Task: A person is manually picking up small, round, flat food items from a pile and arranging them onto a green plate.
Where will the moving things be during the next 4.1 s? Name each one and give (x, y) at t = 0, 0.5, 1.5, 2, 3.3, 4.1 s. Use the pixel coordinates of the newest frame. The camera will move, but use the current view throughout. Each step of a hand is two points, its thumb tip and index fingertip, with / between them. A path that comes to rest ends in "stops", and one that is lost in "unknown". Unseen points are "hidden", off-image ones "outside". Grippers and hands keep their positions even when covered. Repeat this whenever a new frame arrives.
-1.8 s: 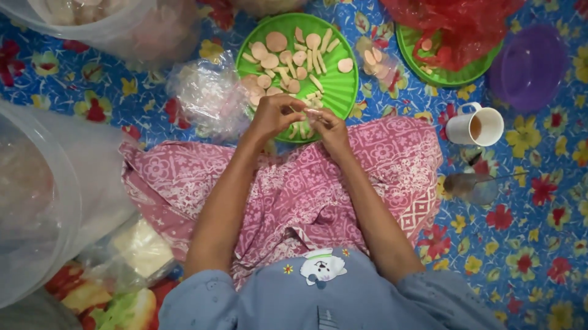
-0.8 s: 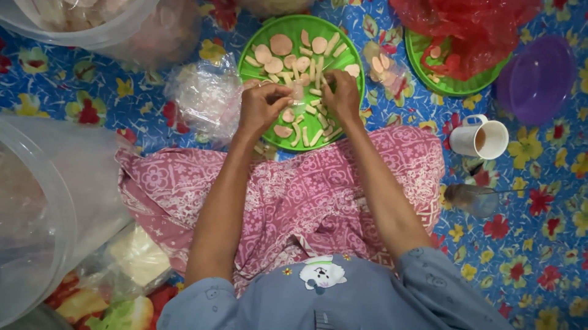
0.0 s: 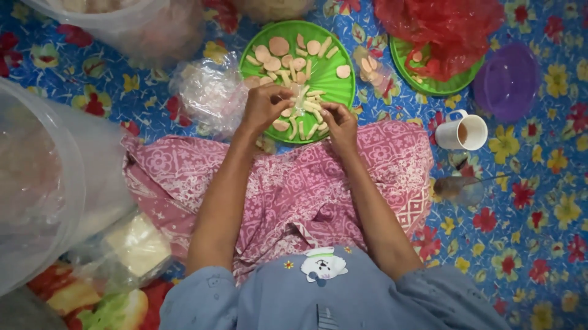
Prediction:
small clear plastic bag: (300, 99) (306, 115) (304, 95) (299, 84) (299, 105) (307, 110)
bunch of pale cracker sticks: (312, 107) (309, 117) (305, 95) (301, 92) (307, 110) (308, 108)
left hand: (292, 105)/(293, 93) (302, 122)/(302, 110) (296, 103)/(299, 92) (292, 93)/(293, 80) (292, 114)/(296, 98) (301, 117)/(306, 100)
right hand: (322, 112)/(323, 104) (314, 121)/(314, 114) (317, 100)/(316, 95) (309, 96)/(306, 85) (316, 115)/(318, 109) (313, 115)/(317, 105)

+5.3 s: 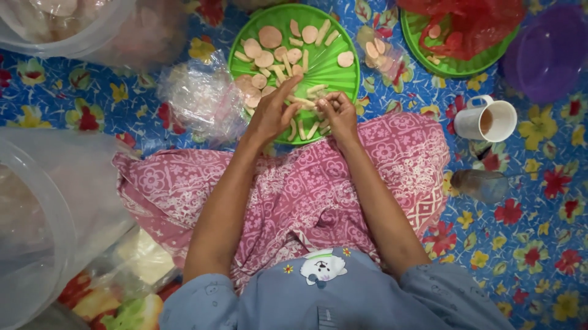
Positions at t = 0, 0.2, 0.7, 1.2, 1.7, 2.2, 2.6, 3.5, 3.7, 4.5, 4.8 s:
small clear plastic bag: (303, 99) (304, 103) (301, 121) (297, 120) (295, 126) (296, 121) (372, 49) (376, 45) stops
bunch of pale cracker sticks: (303, 102) (303, 106) (304, 117) (298, 116) (295, 127) (295, 124) (368, 53) (377, 43) stops
left hand: (299, 109)/(300, 78) (302, 111)/(298, 78) (299, 124)/(296, 123) (294, 119)/(289, 117) (296, 121)/(293, 120) (292, 101)/(286, 114) (242, 70)/(244, 62) (219, 102)/(215, 87) (239, 111)/(225, 91) (212, 104)/(205, 88) (192, 111)/(181, 89)
right hand: (323, 101)/(327, 98) (318, 105)/(325, 96) (299, 128)/(301, 113) (300, 129)/(304, 114) (300, 125)/(302, 123) (306, 116)/(305, 117) (384, 67)/(389, 62) (317, 121)/(316, 111) (315, 123)/(316, 112) (313, 126)/(312, 115) (309, 125)/(309, 115)

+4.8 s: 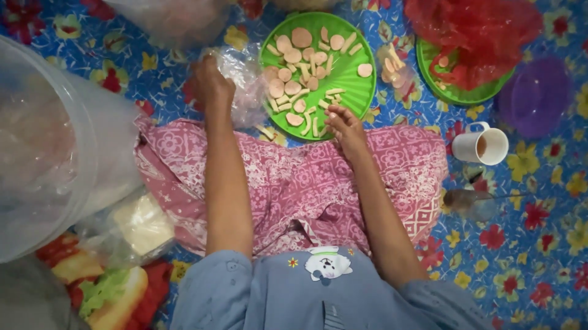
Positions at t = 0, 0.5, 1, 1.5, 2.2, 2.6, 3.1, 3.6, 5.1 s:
small clear plastic bag: hidden hidden hidden hidden hidden (257, 67) (290, 86) (325, 117) (323, 93)
bundle of clear plastic bags: (234, 84) (237, 85) (236, 84) (235, 83) (226, 76) (240, 72) stops
left hand: (221, 85)/(215, 62) (215, 72)/(218, 53) (218, 67)/(219, 64) (231, 75)/(231, 64) (252, 81)/(256, 82) (248, 60)/(244, 59) (292, 58)/(289, 60) (337, 97)/(336, 90) (311, 91)/(313, 83)

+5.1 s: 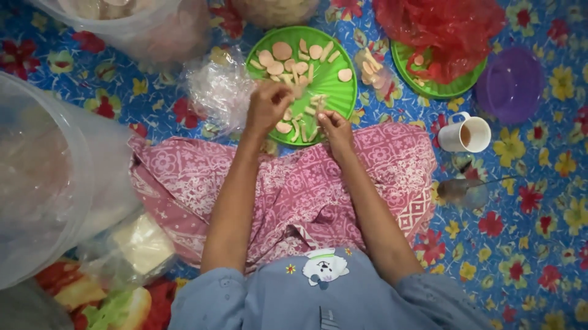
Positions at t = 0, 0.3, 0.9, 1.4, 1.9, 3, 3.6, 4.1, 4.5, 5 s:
small clear plastic bag: (303, 99) (311, 125) (314, 117) (316, 114) (314, 94) (264, 81) (260, 75) (263, 71) (271, 76) (293, 92)
round pink cracker: hidden hidden hidden hidden hidden hidden hidden hidden (283, 95) (309, 107)
left hand: (292, 99)/(292, 91) (315, 121)/(312, 114) (314, 113)/(309, 113) (315, 108)/(310, 107) (308, 92)/(308, 74) (252, 89)/(245, 75) (250, 86)/(243, 70) (255, 85)/(249, 67) (264, 86)/(258, 71) (280, 106)/(281, 91)
right hand: (321, 118)/(320, 114) (315, 121)/(315, 119) (320, 115)/(324, 113) (320, 115)/(316, 113) (329, 110)/(328, 108) (322, 119)/(318, 111) (282, 108)/(276, 101) (271, 104)/(259, 81) (291, 101)/(293, 92) (316, 110)/(319, 105)

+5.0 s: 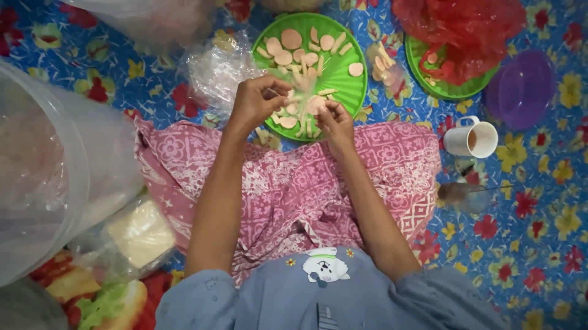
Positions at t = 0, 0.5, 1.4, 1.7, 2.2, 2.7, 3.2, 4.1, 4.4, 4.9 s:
small clear plastic bag: (301, 90) (305, 104) (304, 103) (277, 63) (260, 48) (262, 53) (287, 79) (305, 101) (304, 100) (308, 95)
round pink cracker: (315, 105) (313, 113) (303, 106) (275, 62) (255, 53) (257, 57) (283, 83) (300, 102) (301, 101) (306, 94)
left hand: (287, 104)/(289, 88) (293, 115)/(297, 102) (300, 107)/(306, 94) (266, 67)/(262, 53) (251, 59)/(243, 44) (255, 61)/(250, 47) (277, 83)/(280, 69) (298, 111)/(303, 86) (299, 111)/(305, 80) (303, 95)/(301, 58)
right hand: (321, 108)/(325, 103) (320, 116)/(323, 110) (316, 111)/(319, 109) (319, 97)/(321, 92) (273, 86)/(272, 85) (272, 84)/(272, 84) (323, 101)/(326, 98) (319, 112)/(322, 104) (310, 116)/(321, 101) (315, 107)/(324, 95)

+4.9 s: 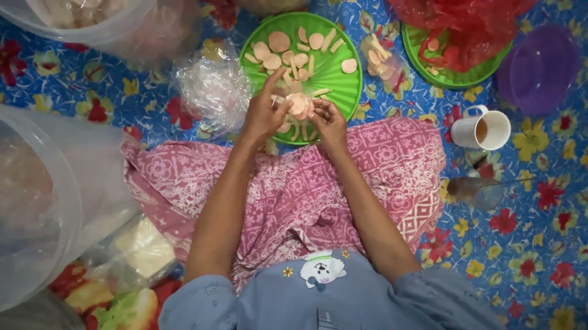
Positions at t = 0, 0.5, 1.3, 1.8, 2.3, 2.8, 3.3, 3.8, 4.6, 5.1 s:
small clear plastic bag: (297, 104) (293, 102) (278, 125) (279, 130) (280, 130) (295, 113) (387, 62) (381, 56) stops
small clear plastic bag: hidden hidden hidden hidden hidden hidden hidden hidden (226, 96) (297, 130)
round pink cracker: (295, 104) (292, 103) (277, 129) (276, 135) (277, 134) (293, 120) (387, 67) (383, 57) stops
round pink cracker: (303, 107) (299, 102) (280, 128) (280, 134) (281, 134) (298, 120) (389, 67) (386, 57) stops
left hand: (291, 105)/(285, 68) (285, 99)/(279, 74) (287, 110)/(288, 105) (287, 113)/(286, 109) (287, 114)/(283, 116) (275, 93)/(276, 88) (214, 71)/(215, 62) (239, 92)/(230, 83) (219, 92)/(222, 88) (292, 107)/(289, 87)
right hand: (308, 114)/(317, 100) (315, 109)/(318, 94) (293, 126)/(294, 104) (294, 126)/(299, 111) (297, 126)/(300, 121) (317, 109)/(317, 107) (397, 77)/(405, 72) (359, 101)/(373, 86) (339, 113)/(342, 103) (300, 128)/(296, 120)

